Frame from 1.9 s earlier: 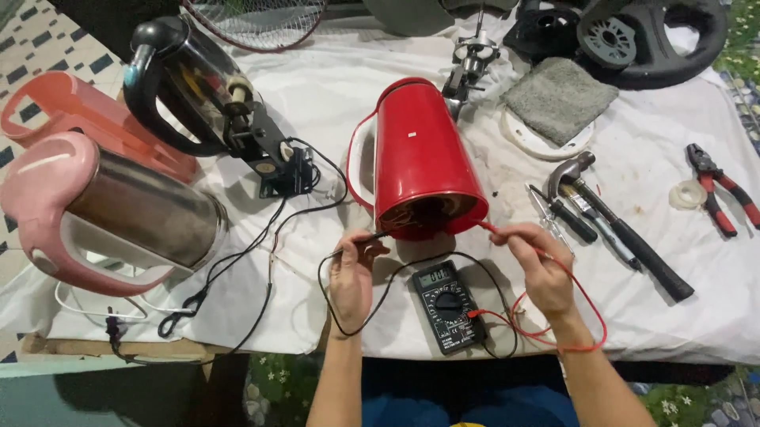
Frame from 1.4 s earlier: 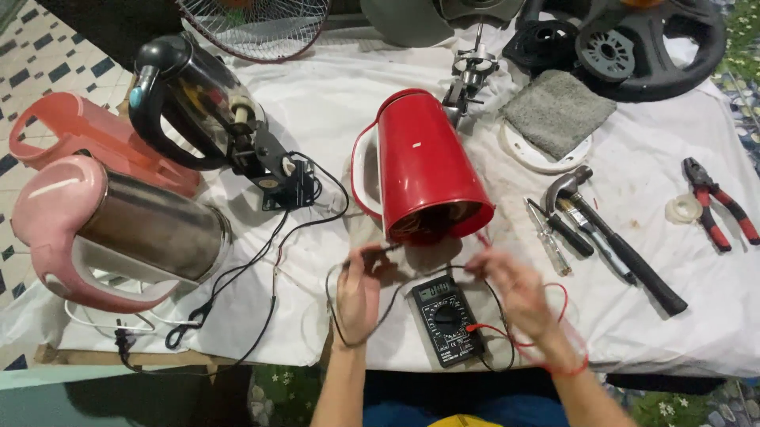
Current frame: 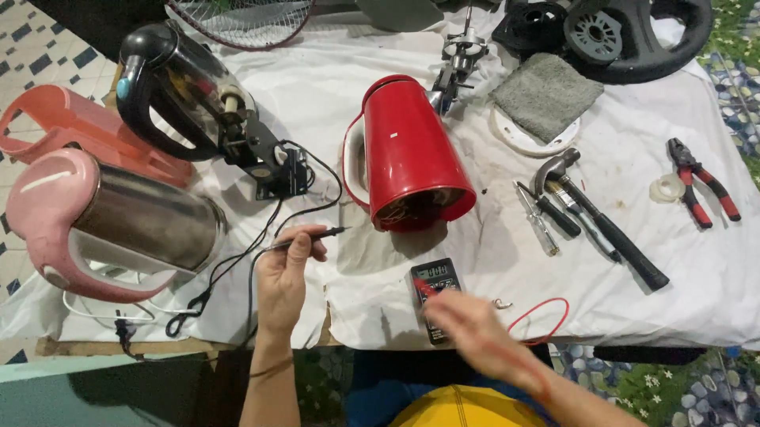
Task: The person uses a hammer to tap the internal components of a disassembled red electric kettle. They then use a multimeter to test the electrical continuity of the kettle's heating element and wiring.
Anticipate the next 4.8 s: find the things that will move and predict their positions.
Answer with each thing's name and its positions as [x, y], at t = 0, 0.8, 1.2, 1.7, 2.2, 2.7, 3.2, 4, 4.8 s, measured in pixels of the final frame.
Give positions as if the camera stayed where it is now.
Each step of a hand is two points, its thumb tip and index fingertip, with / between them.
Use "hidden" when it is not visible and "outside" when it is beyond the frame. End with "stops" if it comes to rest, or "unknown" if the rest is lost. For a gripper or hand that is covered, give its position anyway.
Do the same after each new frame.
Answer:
black digital multimeter: [438, 301] [438, 284] stops
red test probe with lead: [426, 291] [441, 295] [429, 321] [429, 319] [430, 317] [431, 314] [484, 211] [484, 209] [507, 205]
black test probe with lead: [311, 237] [354, 272] [205, 270] [132, 271] [153, 263] [277, 243] [375, 234] [362, 240] [376, 229]
left hand: [302, 233]/[322, 228] [331, 275]/[353, 268] [201, 273]/[202, 260] [170, 287]/[150, 281] [155, 258]/[143, 248] [289, 244]/[289, 227] [375, 232]/[386, 223] [374, 233]/[379, 226] [395, 220]/[398, 212]
right hand: [430, 312]/[422, 308] [444, 332]/[440, 330] [443, 338]/[436, 345] [445, 340]/[431, 343] [444, 341]/[431, 341] [442, 335]/[425, 326] [492, 205]/[487, 205] [488, 214]/[484, 205] [510, 204]/[501, 201]

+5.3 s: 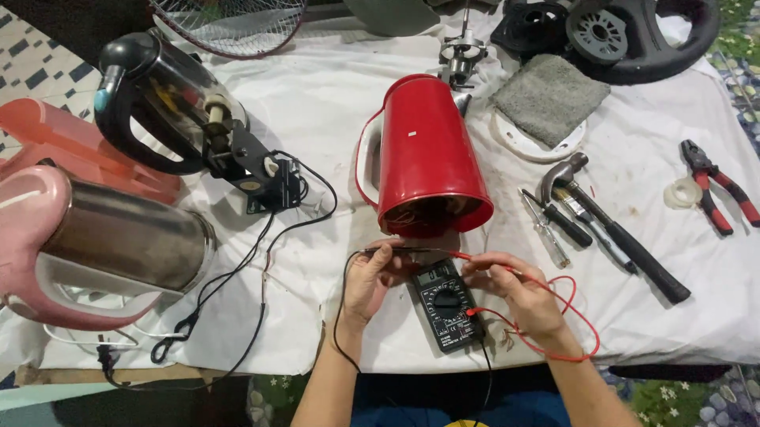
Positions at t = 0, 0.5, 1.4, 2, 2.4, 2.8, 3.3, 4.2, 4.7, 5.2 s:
red test probe with lead: [470, 257] [478, 266] [499, 226] [506, 209] [496, 214] [495, 216] [493, 216] [471, 218] [474, 217] [483, 217]
black test probe with lead: [387, 250] [401, 265] [369, 242] [365, 228] [369, 234] [374, 237] stops
left hand: [393, 241]/[404, 238] [400, 261]/[412, 254] [383, 233]/[388, 227] [365, 223]/[373, 222] [377, 225]/[383, 223] [386, 227]/[390, 221] [389, 229]/[390, 219] stops
right hand: [493, 266]/[471, 260] [502, 281]/[482, 274] [503, 224]/[490, 220] [512, 209]/[503, 204] [495, 214]/[490, 209] [495, 219]/[488, 211] [490, 222]/[489, 210] [474, 223]/[468, 207] [471, 221]/[464, 207] [490, 217]/[481, 209]

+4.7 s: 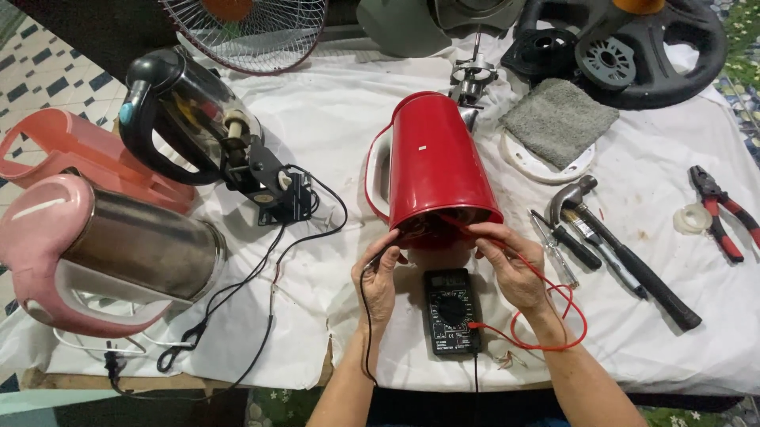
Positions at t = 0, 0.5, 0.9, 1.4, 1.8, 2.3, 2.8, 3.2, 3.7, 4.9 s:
red test probe with lead: [482, 235] [491, 235] [499, 233] [508, 232] [508, 231] [509, 234] [480, 241] [481, 246] stops
left hand: [397, 246]/[397, 230] [396, 243]/[398, 230] [393, 242]/[398, 232] [385, 242]/[393, 244] [388, 241]/[396, 244] [400, 244]/[407, 247] [403, 243]/[405, 241] stops
right hand: [479, 238]/[472, 225] [498, 235]/[489, 227] [494, 233]/[486, 224] [504, 230]/[495, 225] [504, 230]/[495, 225] [504, 233]/[497, 229] [483, 246]/[475, 239] [478, 248]/[469, 242] stops

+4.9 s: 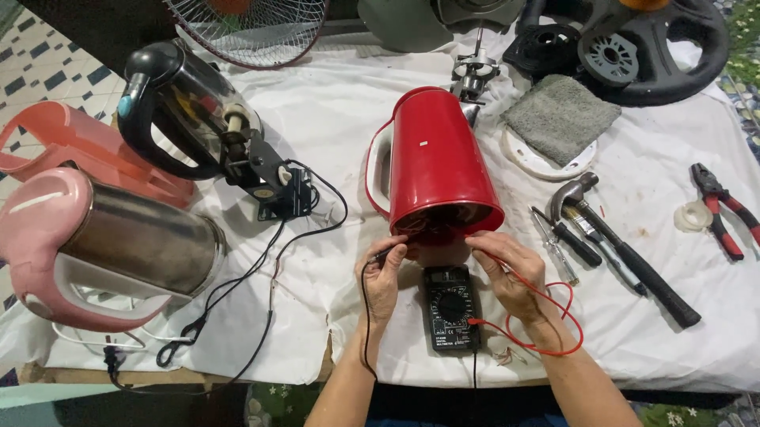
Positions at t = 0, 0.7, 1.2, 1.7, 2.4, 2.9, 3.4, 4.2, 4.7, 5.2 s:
red test probe with lead: [481, 247] [480, 247] [481, 247] [479, 249] [479, 240] [475, 244] [473, 245] [465, 249] [476, 250] [460, 245]
right hand: [476, 249]/[465, 241] [474, 250]/[464, 244] [474, 250]/[465, 243] [471, 250]/[460, 244] [484, 250]/[474, 243] [473, 251]/[465, 244] [471, 251]/[464, 244] [462, 258]/[453, 251] [471, 253]/[462, 246] [459, 258]/[450, 250]

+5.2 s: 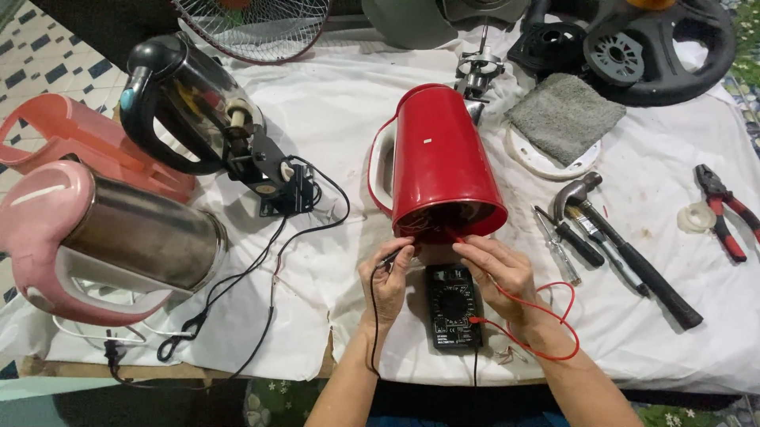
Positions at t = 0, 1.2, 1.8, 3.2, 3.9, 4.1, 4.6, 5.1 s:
red test probe with lead: [463, 243] [478, 249] [480, 241] [461, 235] [487, 243] [484, 247] [495, 246] [491, 250]
right hand: [462, 256]/[453, 248] [476, 254]/[465, 246] [481, 250]/[471, 240] [453, 248]/[447, 239] [484, 257]/[479, 247] [480, 251]/[473, 243] [495, 245]/[483, 241] [485, 247]/[476, 244]

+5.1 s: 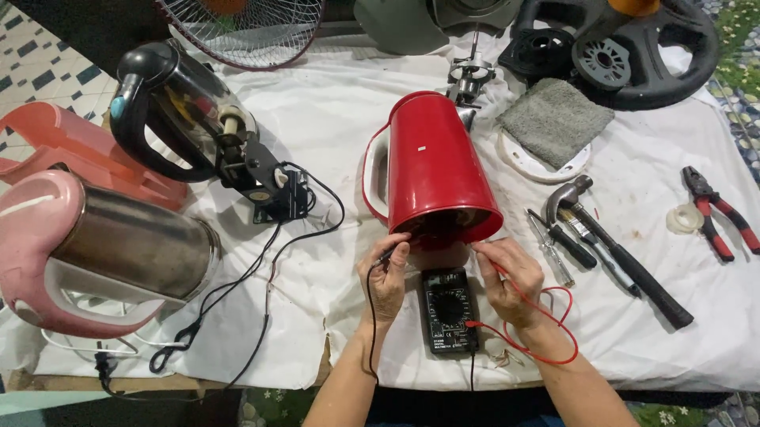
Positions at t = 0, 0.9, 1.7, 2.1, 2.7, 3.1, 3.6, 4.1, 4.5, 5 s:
red test probe with lead: [486, 254] [451, 247] [475, 251] [479, 249] [472, 259] [468, 255] [468, 256] [478, 254] [483, 250] [503, 243]
black test probe with lead: [388, 253] [373, 257] [374, 258] [376, 259] [385, 259] [385, 259] [386, 258] [378, 262] [376, 258] [373, 254]
left hand: [400, 241]/[407, 235] [382, 241]/[398, 240] [383, 243]/[398, 243] [388, 243]/[403, 241] [400, 244]/[411, 244] [399, 242]/[409, 243] [398, 243]/[411, 244] [393, 243]/[409, 244] [389, 241]/[401, 239] [382, 239]/[396, 241]
right hand: [480, 251]/[471, 248] [456, 263]/[446, 253] [475, 259]/[464, 249] [475, 248]/[465, 238] [465, 260]/[454, 251] [466, 258]/[453, 248] [465, 257]/[454, 248] [478, 264]/[466, 253] [479, 251]/[470, 240] [496, 236]/[487, 234]

